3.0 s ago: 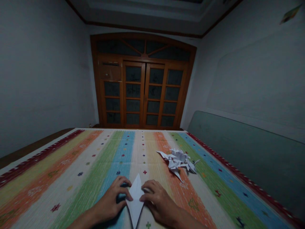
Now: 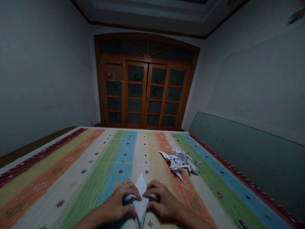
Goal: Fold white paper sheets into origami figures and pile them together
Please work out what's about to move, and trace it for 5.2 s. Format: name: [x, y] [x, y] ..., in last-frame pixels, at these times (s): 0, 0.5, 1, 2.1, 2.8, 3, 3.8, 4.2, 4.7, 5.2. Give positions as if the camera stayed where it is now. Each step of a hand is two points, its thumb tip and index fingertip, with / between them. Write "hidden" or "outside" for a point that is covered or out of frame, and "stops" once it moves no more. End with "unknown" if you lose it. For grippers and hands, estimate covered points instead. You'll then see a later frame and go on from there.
folded white origami paper: [141, 199] [140, 199] [141, 200] [140, 200] [140, 199] [141, 198] [141, 194] [142, 207] [142, 202] [142, 204]
left hand: [141, 215]/[142, 203] [133, 192]/[137, 175] [137, 193]/[141, 193] [135, 195]/[143, 189] [135, 195]/[135, 191] [137, 192]/[137, 192] [140, 187]/[136, 180] [141, 205]/[142, 189] [132, 198]/[136, 192] [131, 200]/[138, 192]
right hand: [145, 210]/[141, 199] [149, 195]/[144, 181] [149, 197]/[140, 193] [149, 198]/[140, 189] [148, 198]/[147, 195] [148, 195]/[149, 194] [144, 196]/[147, 176] [147, 196]/[144, 185] [151, 197]/[145, 192] [150, 198]/[144, 191]

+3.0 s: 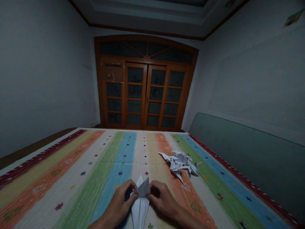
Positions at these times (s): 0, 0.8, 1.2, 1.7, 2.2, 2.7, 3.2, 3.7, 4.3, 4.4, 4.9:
folded white origami paper: [141, 200] [141, 196] [142, 209] [142, 205] [142, 206] [141, 207] [140, 206] [139, 205] [141, 199] [141, 199] [139, 201]
left hand: [137, 194]/[137, 194] [140, 189]/[136, 182] [141, 207]/[142, 191] [132, 200]/[136, 194] [131, 202]/[138, 194] [133, 199]/[136, 200] [131, 204]/[135, 207] [134, 210]/[136, 208] [136, 210]/[135, 210] [135, 210]/[136, 212] [129, 207]/[136, 202]
right hand: [148, 197]/[149, 196] [144, 198]/[147, 177] [147, 198]/[144, 187] [151, 199]/[146, 193] [150, 200]/[144, 193] [150, 200]/[145, 197] [149, 208]/[143, 208] [143, 228]/[142, 208] [147, 211]/[143, 212] [146, 210]/[144, 212] [147, 204]/[142, 192]

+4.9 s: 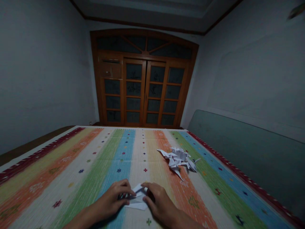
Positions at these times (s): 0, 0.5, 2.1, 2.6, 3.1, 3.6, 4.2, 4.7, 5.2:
right hand: [146, 200]/[141, 188] [143, 197]/[137, 194] [146, 200]/[140, 197] [145, 202]/[139, 196] [144, 194]/[142, 195] [146, 193]/[141, 194] [147, 199]/[141, 198] [149, 211]/[140, 205] [148, 222]/[142, 200]

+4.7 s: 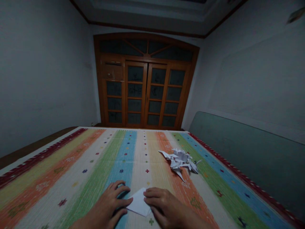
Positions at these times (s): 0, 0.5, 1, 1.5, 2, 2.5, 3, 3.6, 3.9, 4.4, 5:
right hand: [151, 212]/[142, 205] [150, 223]/[144, 200] [154, 214]/[143, 199] [151, 203]/[143, 202] [153, 201]/[145, 194] [151, 198]/[144, 187] [150, 198]/[141, 193] [141, 216]/[140, 207] [144, 220]/[140, 207] [145, 210]/[143, 211] [146, 204]/[142, 200]

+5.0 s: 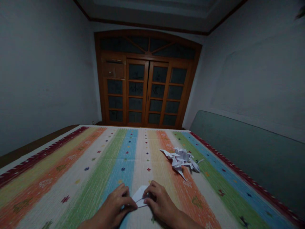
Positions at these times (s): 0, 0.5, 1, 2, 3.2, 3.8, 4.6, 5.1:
left hand: [133, 207]/[137, 211] [129, 211]/[136, 219] [132, 198]/[135, 188] [135, 201]/[138, 202] [135, 202]/[137, 208] [134, 207]/[140, 201] [130, 203]/[135, 205] [131, 209]/[140, 209]
right hand: [148, 202]/[143, 198] [144, 203]/[139, 201] [146, 204]/[141, 200] [146, 202]/[138, 199] [150, 200]/[144, 198] [149, 195]/[144, 196] [147, 200]/[144, 199] [147, 202]/[141, 197]

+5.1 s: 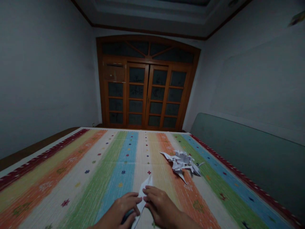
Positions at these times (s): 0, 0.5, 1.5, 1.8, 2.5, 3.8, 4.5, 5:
folded white origami paper: [142, 198] [143, 198] [144, 194] [146, 188] [147, 179] [144, 191] [146, 190] [146, 195]
left hand: [132, 214]/[141, 213] [139, 202]/[142, 204] [141, 191]/[141, 184] [146, 185]/[145, 189] [148, 186]/[146, 188] [140, 201]/[139, 200] [146, 196]/[144, 200] [143, 198]/[143, 197]
right hand: [148, 206]/[141, 201] [149, 205]/[144, 203] [149, 196]/[147, 179] [148, 189]/[146, 185] [148, 186]/[150, 175] [150, 198]/[146, 192] [149, 196]/[147, 198] [152, 198]/[149, 200]

